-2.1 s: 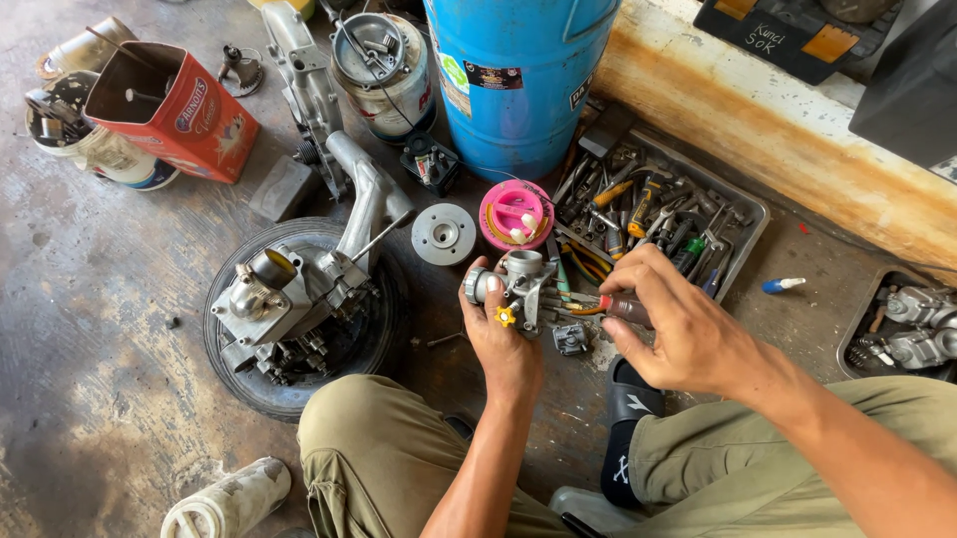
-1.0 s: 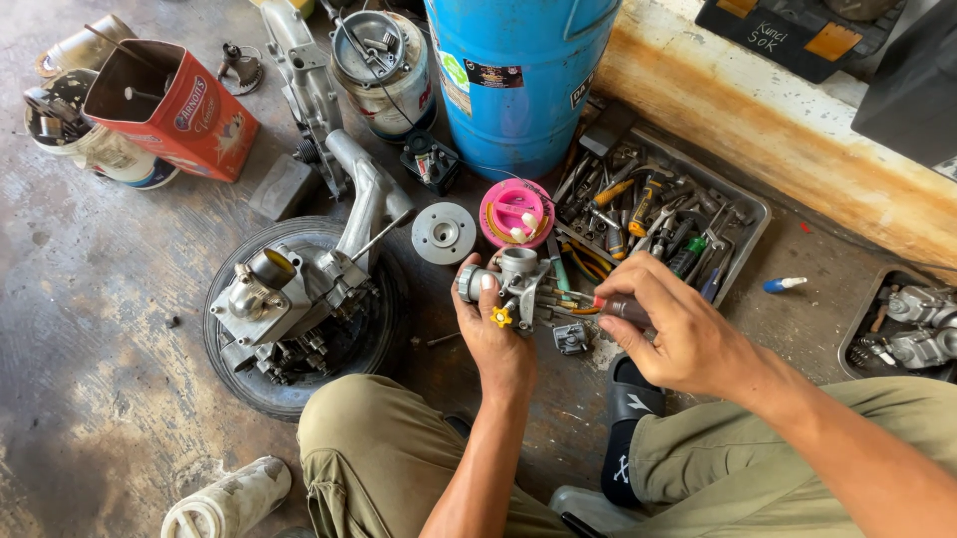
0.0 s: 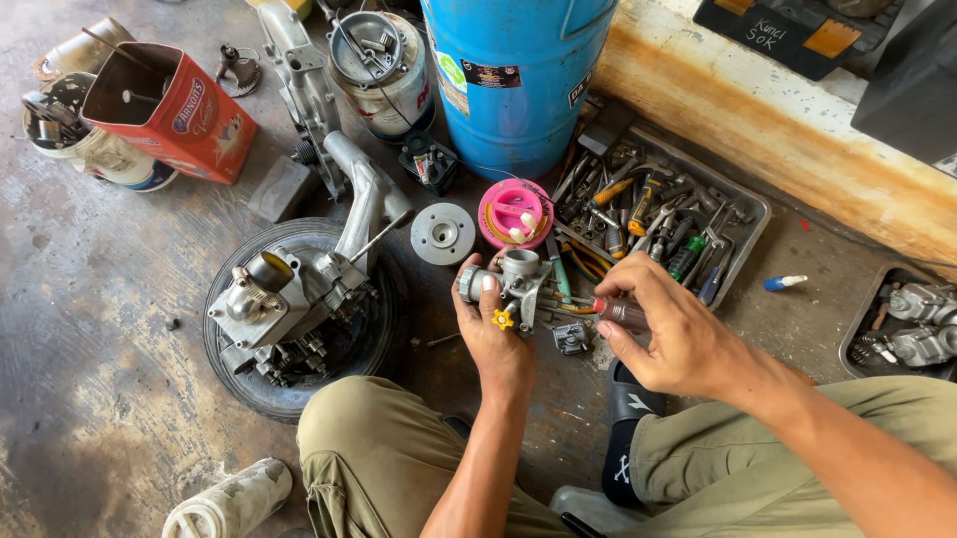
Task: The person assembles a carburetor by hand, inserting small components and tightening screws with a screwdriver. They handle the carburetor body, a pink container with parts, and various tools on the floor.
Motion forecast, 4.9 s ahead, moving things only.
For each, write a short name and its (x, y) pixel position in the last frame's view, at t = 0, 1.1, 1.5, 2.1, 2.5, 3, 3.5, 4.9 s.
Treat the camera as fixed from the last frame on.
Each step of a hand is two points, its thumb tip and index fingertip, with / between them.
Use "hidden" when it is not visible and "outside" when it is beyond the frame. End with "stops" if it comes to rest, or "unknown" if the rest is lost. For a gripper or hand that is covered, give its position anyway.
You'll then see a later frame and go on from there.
right hand: (602, 324)/(599, 293) (605, 316)/(592, 294) (605, 310)/(588, 291) (606, 310)/(591, 285) (597, 327)/(599, 295) (598, 315)/(592, 294) (594, 310)/(594, 309) (586, 303)/(583, 307)

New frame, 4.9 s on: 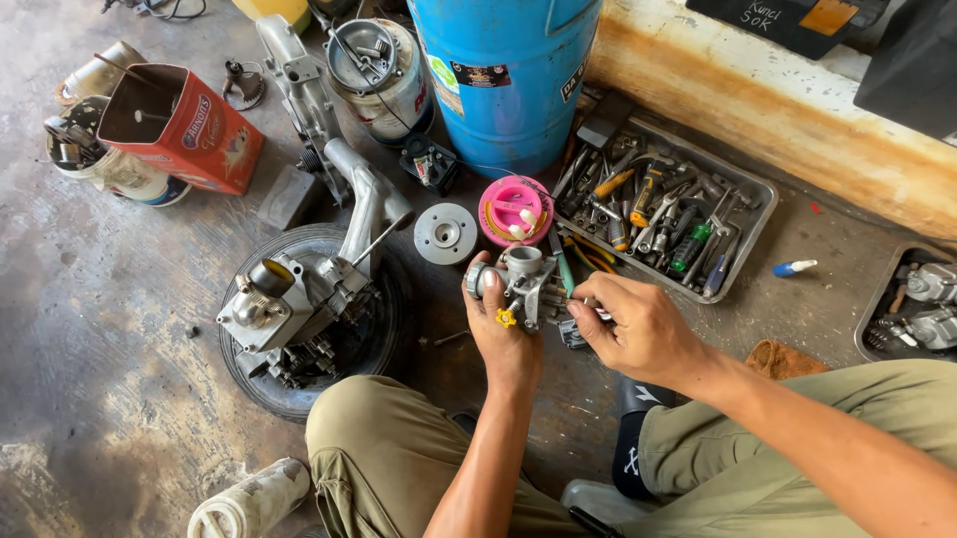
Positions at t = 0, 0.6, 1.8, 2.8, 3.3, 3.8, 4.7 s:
stubby clear-handled screwdriver: (591, 303) (644, 282) (580, 329) (614, 304) (598, 303) stops
left hand: (488, 274)/(483, 255) (505, 271)/(523, 266) (491, 276)/(527, 273) (495, 281)/(522, 280) (483, 281)/(518, 273) (487, 284)/(511, 280) (493, 283)/(514, 285)
right hand: (577, 303)/(574, 307) (616, 285)/(603, 284) (577, 351)/(560, 337) (586, 311)/(602, 298) (592, 324)/(592, 283) (579, 310)/(586, 292) (587, 307)/(598, 293)

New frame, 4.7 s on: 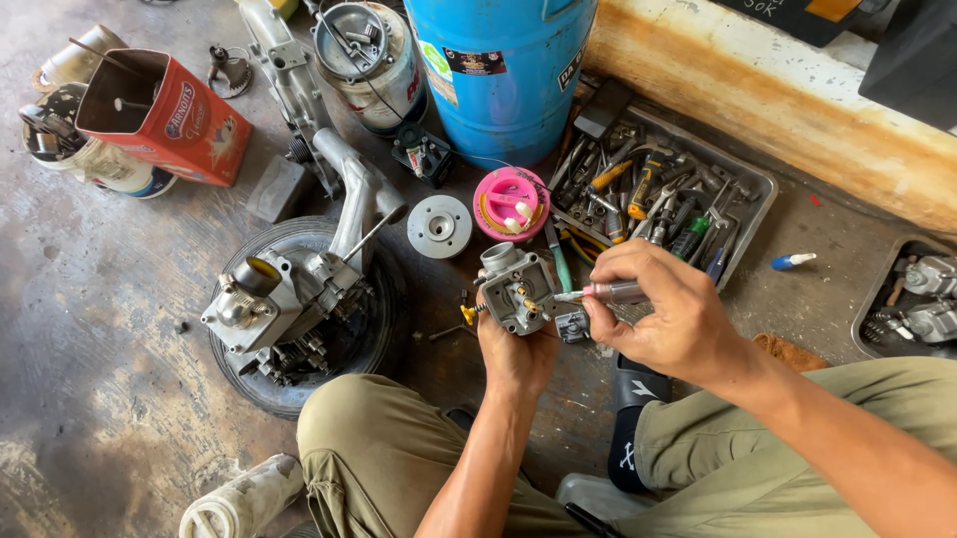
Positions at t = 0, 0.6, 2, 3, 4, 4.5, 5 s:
stubby clear-handled screwdriver: (601, 290) (592, 299) (598, 291) (597, 291) (632, 261) (612, 285) (598, 290)
left hand: (486, 273)/(509, 274) (494, 272)/(507, 277) (493, 273)/(501, 283) (500, 275)/(510, 282) (480, 289)/(509, 267) (470, 283)/(528, 266) (473, 289)/(517, 280)
right hand: (584, 297)/(596, 282) (580, 298)/(583, 293) (585, 290)/(584, 286) (585, 289)/(586, 283) (608, 285)/(618, 250) (578, 314)/(594, 279) (566, 311)/(586, 281)

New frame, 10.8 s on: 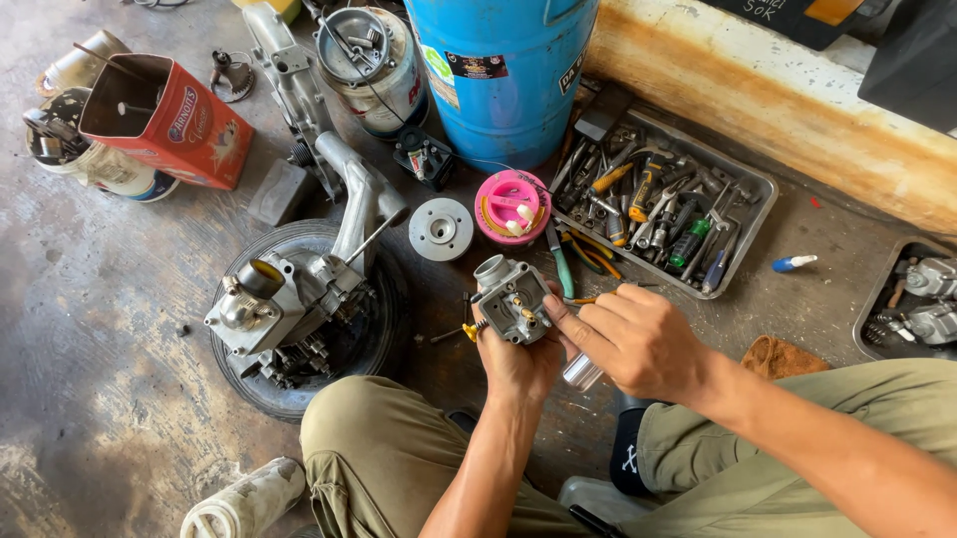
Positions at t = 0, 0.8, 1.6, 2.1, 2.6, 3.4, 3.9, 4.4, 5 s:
stubby clear-handled screwdriver: (585, 369) (589, 370) (621, 291) (609, 309) (606, 309) (606, 311) (608, 312) stops
left hand: (490, 285)/(521, 279) (491, 288)/(537, 277) (515, 294)/(542, 282) (519, 297)/(540, 286) (517, 291)/(529, 280) (521, 296)/(527, 273) stops
right hand: (565, 330)/(551, 307) (571, 328)/(560, 311) (602, 321)/(602, 290) (577, 324)/(590, 298) (581, 327)/(585, 302) stops

